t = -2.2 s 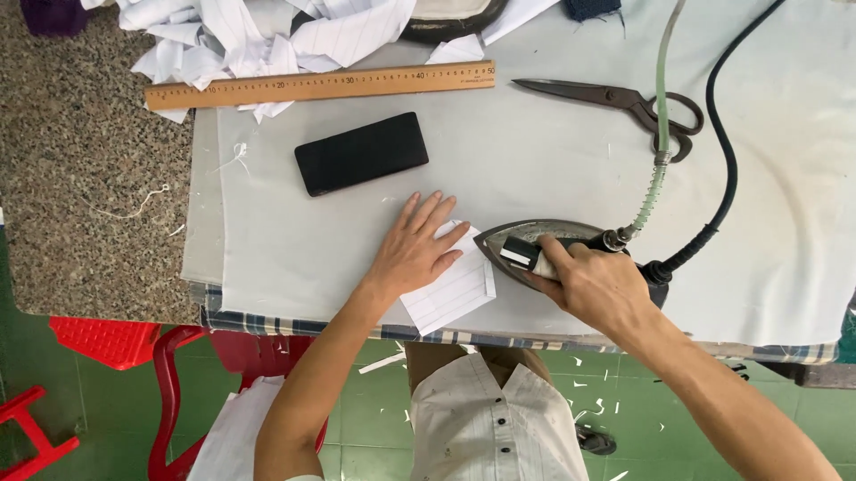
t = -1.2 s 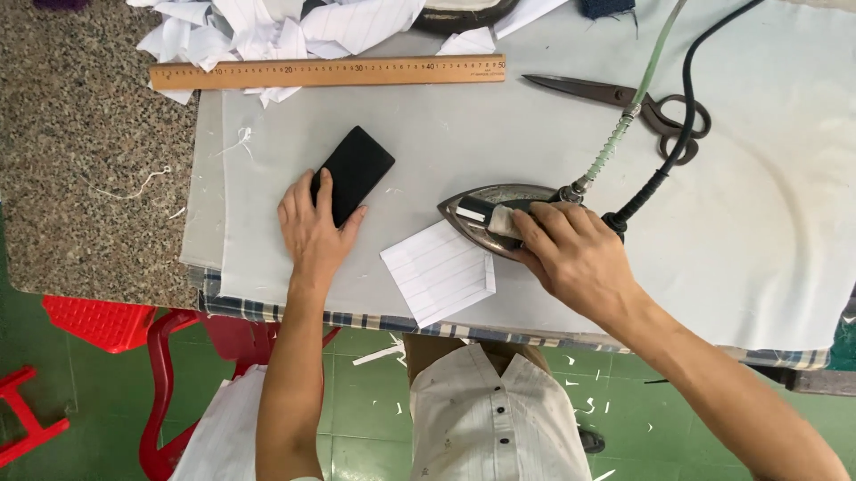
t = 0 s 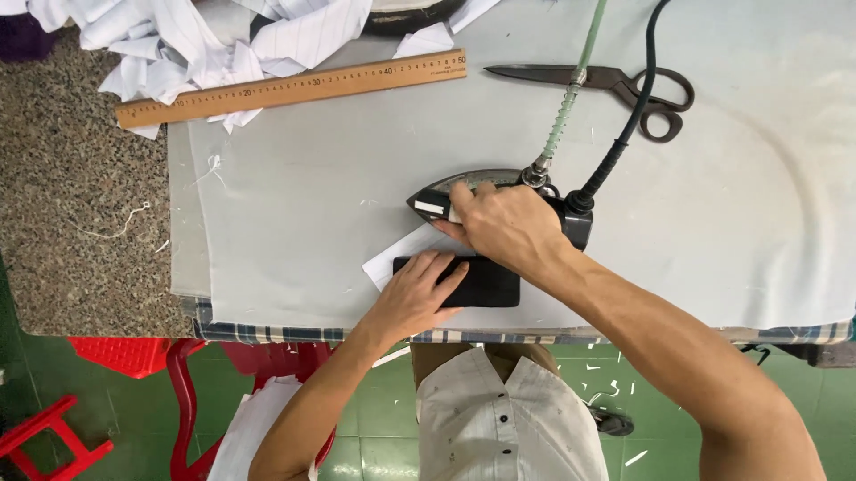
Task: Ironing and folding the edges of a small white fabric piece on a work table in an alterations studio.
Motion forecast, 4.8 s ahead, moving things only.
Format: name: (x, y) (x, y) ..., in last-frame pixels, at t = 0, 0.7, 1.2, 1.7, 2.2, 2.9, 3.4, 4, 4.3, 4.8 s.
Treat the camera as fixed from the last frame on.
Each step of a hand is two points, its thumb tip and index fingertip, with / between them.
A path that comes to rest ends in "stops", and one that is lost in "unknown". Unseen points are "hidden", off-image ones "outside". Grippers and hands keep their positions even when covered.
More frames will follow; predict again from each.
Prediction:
steam iron: (502, 210) (623, 232) (627, 233) (627, 233) (557, 238) (511, 219) (516, 220) (622, 228) (630, 224) (631, 224)
black rectangular pressing block: (457, 282) (414, 202) (347, 152) (347, 152) (302, 200) (288, 218) (289, 223) (424, 222) (467, 238) (359, 174)
white striped fabric pocket piece: (408, 261) (408, 261) (432, 279) stops
left hand: (462, 302)/(468, 267) (423, 231)/(429, 189) (456, 238)/(462, 209) (417, 188)/(405, 144) (328, 216)/(298, 181) (316, 230)/(286, 200) (317, 234)/(287, 203) (434, 257)/(442, 211) (459, 267)/(495, 247) (372, 206)/(382, 164)
right hand: (440, 225)/(473, 208) (636, 292)/(642, 236) (519, 284)/(518, 276) (551, 230)/(568, 205) (514, 243)/(529, 205) (484, 236)/(493, 216) (482, 236)/(497, 218) (585, 199)/(633, 197) (598, 204)/(632, 189) (596, 205)/(636, 185)

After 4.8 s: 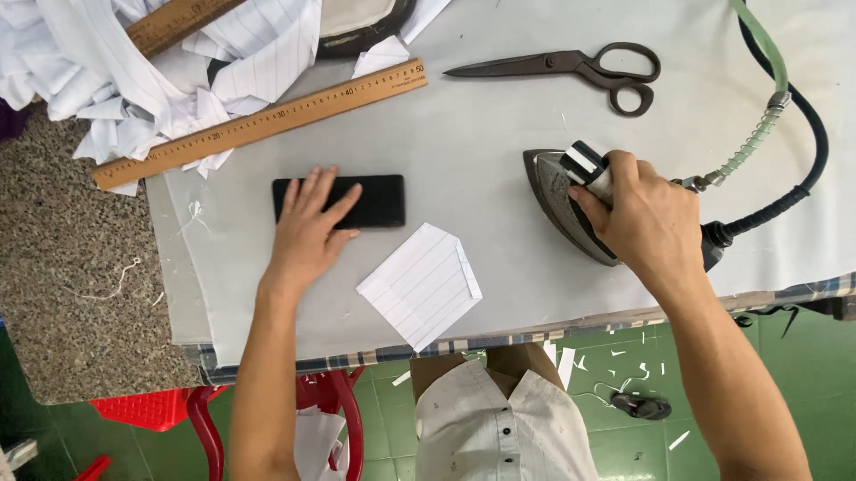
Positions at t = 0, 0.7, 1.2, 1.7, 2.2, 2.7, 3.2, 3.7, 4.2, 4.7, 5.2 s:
steam iron: (619, 210) (620, 212) (620, 212) (620, 212) (620, 212) (602, 264) (564, 276) (566, 274) (558, 273) stops
black rectangular pressing block: (340, 202) (264, 191) stops
left hand: (359, 231)/(362, 188) (448, 242)/(451, 218) (426, 239)/(426, 240) (463, 299)/(452, 260) (465, 302)/(452, 260) (468, 300)/(457, 256) (470, 299)/(460, 256) (465, 297)/(458, 255) stops
right hand: (580, 197)/(617, 170) (474, 254)/(478, 249) (464, 259)/(460, 257) (464, 269)/(457, 259) (593, 199)/(616, 162) (558, 273)/(585, 230) (519, 294)/(533, 258) (520, 289)/(536, 254) (512, 290)/(528, 255) (516, 287)/(530, 252) (516, 284)/(530, 247)

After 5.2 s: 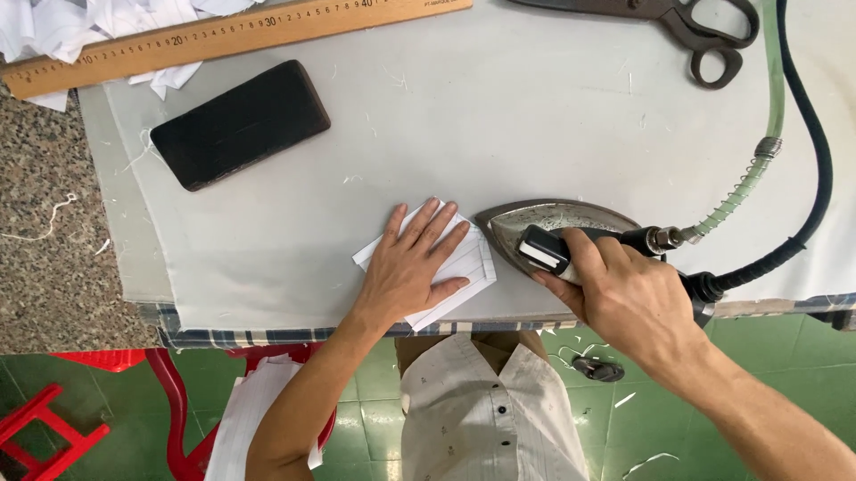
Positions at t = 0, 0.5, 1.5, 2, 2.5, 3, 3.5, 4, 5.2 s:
steam iron: (593, 257) (600, 253) (620, 263) (596, 264) (595, 260) (589, 255) (585, 250) (583, 248) (567, 235)
left hand: (472, 279)/(469, 224) (468, 270)/(469, 225) (479, 277)/(471, 225) (479, 276)/(472, 224) (476, 275)/(467, 223) (471, 271)/(463, 222) (470, 270)/(462, 221) (466, 269)/(454, 218) (460, 261)/(442, 210)
right hand: (547, 274)/(571, 234) (553, 268)/(582, 229) (570, 283)/(604, 234) (541, 292)/(571, 243) (540, 290)/(570, 243) (532, 280)/(563, 233) (529, 278)/(560, 232) (525, 274)/(556, 231) (509, 259)/(542, 217)

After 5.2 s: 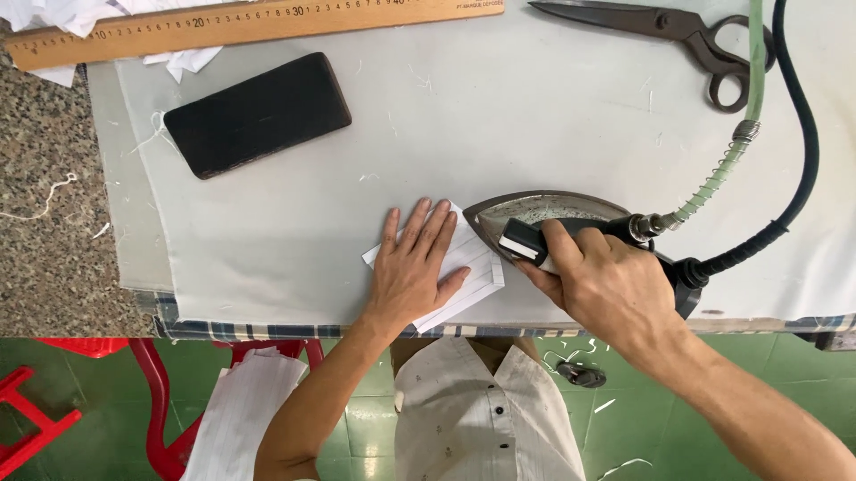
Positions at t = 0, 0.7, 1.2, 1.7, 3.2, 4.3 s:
steam iron: (579, 246) (567, 237) (569, 239) (563, 250) (607, 259) (702, 243)
black rectangular pressing block: (257, 115) (257, 115) (257, 115) (288, 159) (428, 180) (333, 100)
left hand: (469, 265)/(453, 213) (467, 261)/(449, 211) (440, 229)/(413, 175) (330, 167)/(265, 135) (432, 216)/(462, 162) (432, 176)/(428, 154)
right hand: (521, 266)/(557, 227) (507, 259)/(544, 216) (512, 248)/(541, 213) (583, 308)/(591, 271) (553, 271)/(573, 238) (672, 225)/(726, 185)

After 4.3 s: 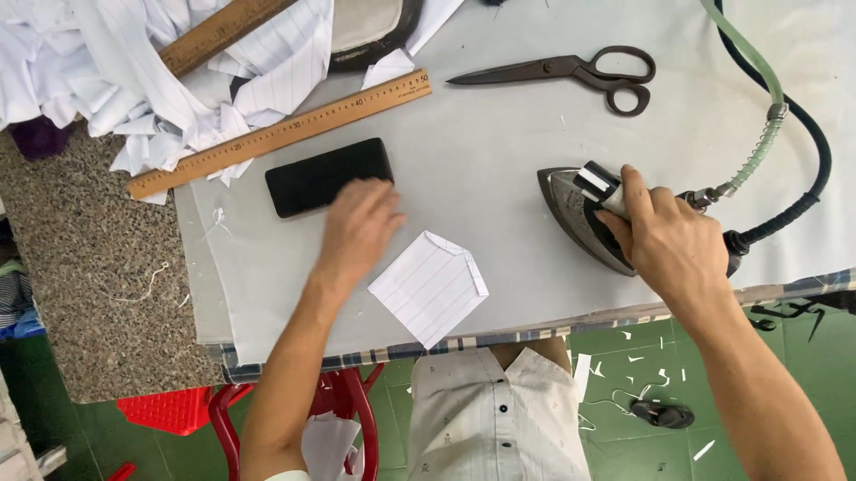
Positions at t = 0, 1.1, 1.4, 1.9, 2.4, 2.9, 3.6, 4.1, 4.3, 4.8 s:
steam iron: (633, 223) (676, 190) stops
black rectangular pressing block: (329, 178) (329, 178) (329, 178) (329, 178) (329, 178) (329, 178) (329, 178) (329, 178) (329, 178) (343, 233)
white striped fabric pocket piece: (429, 289) (428, 294) (464, 218) (482, 236) stops
left hand: (406, 215)/(399, 200) (437, 252)/(430, 248) (424, 230)/(424, 232) (460, 289)/(465, 285) (473, 319)/(458, 277) (446, 286)/(441, 269) (451, 297)/(446, 268) (451, 297)/(430, 254) (377, 213)/(340, 177) (374, 242)/(337, 229)
right hand: (603, 213)/(633, 172) (462, 282)/(473, 264) (502, 219)/(500, 221) (529, 276)/(519, 277) (523, 321)/(510, 279) (506, 325)/(494, 281) (499, 334)/(485, 288) (591, 297)/(584, 273) (672, 248)/(731, 195) (674, 181)/(688, 128)

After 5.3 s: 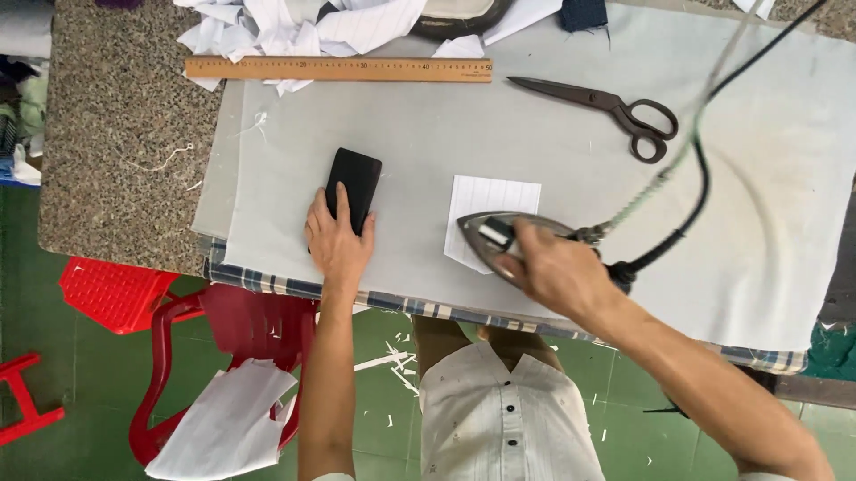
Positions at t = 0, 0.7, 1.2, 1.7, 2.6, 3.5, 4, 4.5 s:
steam iron: (539, 257) (523, 279) (676, 304) (682, 298) (549, 223) outside outside outside
black rectangular pressing block: (348, 198) (366, 211) (497, 275) (478, 271) (351, 182) (740, 189) (767, 150) (771, 152)
left hand: (371, 212)/(340, 184) (387, 227)/(368, 194) (501, 294)/(519, 270) (483, 294)/(501, 268) (364, 207)/(354, 168) (757, 229)/(740, 168) (798, 187)/(758, 126) (497, 195)/(493, 162)
right hand: (502, 268)/(517, 230) (484, 294)/(499, 268) (645, 298)/(676, 276) (653, 286)/(682, 267) (506, 222)/(530, 204) outside outside (614, 176)/(617, 148)

